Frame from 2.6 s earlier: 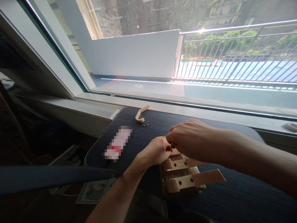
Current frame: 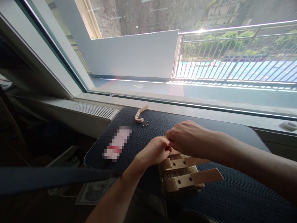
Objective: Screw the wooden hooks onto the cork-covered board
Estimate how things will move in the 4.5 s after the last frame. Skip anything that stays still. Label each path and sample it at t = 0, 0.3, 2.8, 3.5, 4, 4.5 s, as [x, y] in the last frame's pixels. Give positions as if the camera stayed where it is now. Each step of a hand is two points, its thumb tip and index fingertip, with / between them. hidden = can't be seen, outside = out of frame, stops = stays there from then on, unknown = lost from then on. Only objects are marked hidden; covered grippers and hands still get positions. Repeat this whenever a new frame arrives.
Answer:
black-handled screwdriver: [172, 144] [172, 144] [232, 210] [221, 201] [238, 209] [209, 166]
cork-covered board with hooks: [181, 172] [181, 172] [194, 168] [195, 170] [195, 169] [187, 160]
curved wooden hook: [175, 152] [175, 151] [192, 162] [195, 167] [195, 167] [178, 153]
left hand: [170, 150]/[170, 154] [171, 150]/[169, 154] [175, 152]/[177, 147] [196, 169]/[199, 171] [196, 169]/[199, 168] [166, 171]/[175, 169]
right hand: [175, 143]/[177, 147] [181, 144]/[178, 148] [216, 199]/[218, 184] [208, 188]/[209, 179] [220, 206]/[215, 181] unknown

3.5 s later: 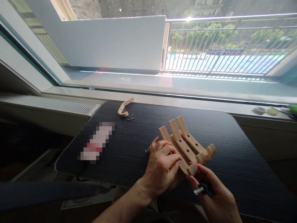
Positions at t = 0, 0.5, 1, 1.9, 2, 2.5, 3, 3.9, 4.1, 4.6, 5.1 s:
black-handled screwdriver: [202, 189] [217, 194] [192, 156] [163, 113] [163, 107] [187, 132] [172, 126] [170, 130] [169, 134] stops
cork-covered board with hooks: [179, 161] [178, 160] [171, 151] [169, 149] [170, 150] [168, 152] [170, 155] [169, 158] stops
curved wooden hook: [179, 157] [179, 158] [162, 145] [159, 138] [160, 136] [166, 135] [170, 138] [172, 144] [173, 144] [172, 142] [172, 145]
left hand: [180, 159]/[183, 161] [179, 160]/[182, 158] [149, 165]/[158, 162] [156, 160]/[150, 135] [160, 162]/[149, 133] [153, 154]/[152, 131] [164, 140]/[163, 140] [160, 142]/[165, 134] [163, 147]/[165, 136] [158, 147]/[161, 144] [159, 147]/[161, 146]
right hand: [190, 177]/[192, 168] [201, 194]/[198, 169] unknown

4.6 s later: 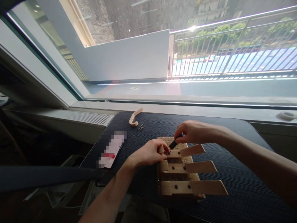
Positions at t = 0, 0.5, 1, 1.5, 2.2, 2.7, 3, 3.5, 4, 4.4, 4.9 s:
black-handled screwdriver: [175, 143] [177, 143] [174, 148] [188, 146] [180, 146] [177, 149] [176, 150] [175, 149] [174, 145] [176, 135] [180, 135]
right hand: [179, 141]/[177, 143] [178, 144]/[177, 146] [179, 147]/[176, 149] [190, 153]/[192, 150] [185, 147]/[187, 150] [183, 150]/[187, 153] [183, 150]/[187, 153] [182, 149]/[186, 153] [180, 146]/[181, 150] [178, 142]/[182, 146] [178, 142]/[178, 144]

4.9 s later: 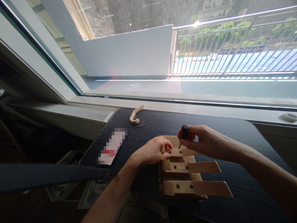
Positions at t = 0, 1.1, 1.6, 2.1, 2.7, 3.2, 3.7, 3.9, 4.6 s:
black-handled screwdriver: [185, 133] [172, 137] [171, 141] [177, 144] [203, 161] [205, 164] [233, 153] [244, 163] [234, 169]
right hand: [183, 141]/[182, 142] [173, 147]/[176, 150] [173, 149]/[174, 148] [185, 147]/[184, 150] [204, 167]/[209, 170] [212, 168]/[216, 174] [231, 162]/[222, 151] [246, 172]/[234, 158] [236, 172]/[226, 160]

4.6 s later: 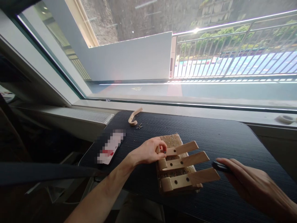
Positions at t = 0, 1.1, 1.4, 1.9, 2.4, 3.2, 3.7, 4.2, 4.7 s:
black-handled screwdriver: [222, 167] [191, 129] [178, 127] [168, 140] [168, 140] [164, 141] [167, 142] [165, 142] [165, 141]
curved wooden hook: [177, 151] [175, 149] [175, 149] [168, 153] stops
right hand: [224, 170]/[215, 159] [190, 135]/[191, 135] [172, 136]/[174, 136] [162, 146]/[167, 150] [163, 146]/[168, 150] [169, 147]/[166, 147] [170, 147]/[167, 147] [168, 147]/[165, 147] [167, 144]/[166, 144]

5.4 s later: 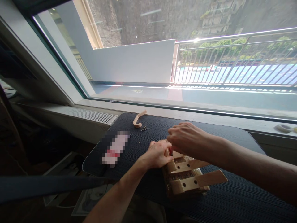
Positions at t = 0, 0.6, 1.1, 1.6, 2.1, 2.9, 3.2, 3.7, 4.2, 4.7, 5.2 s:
cork-covered board with hooks: [183, 168] [183, 168] [183, 168] [183, 168] [183, 168] [183, 168] [183, 168] [183, 168] [183, 168] [184, 173] [183, 175]
right hand: [173, 144]/[176, 146] [179, 143]/[180, 148] [175, 145]/[179, 149] [175, 143]/[176, 148] [175, 143]/[176, 147] [179, 142]/[174, 142] [176, 143]/[177, 142] [178, 146]/[175, 146] [180, 148]/[175, 149] [178, 147]/[173, 148] [171, 147]/[170, 147]

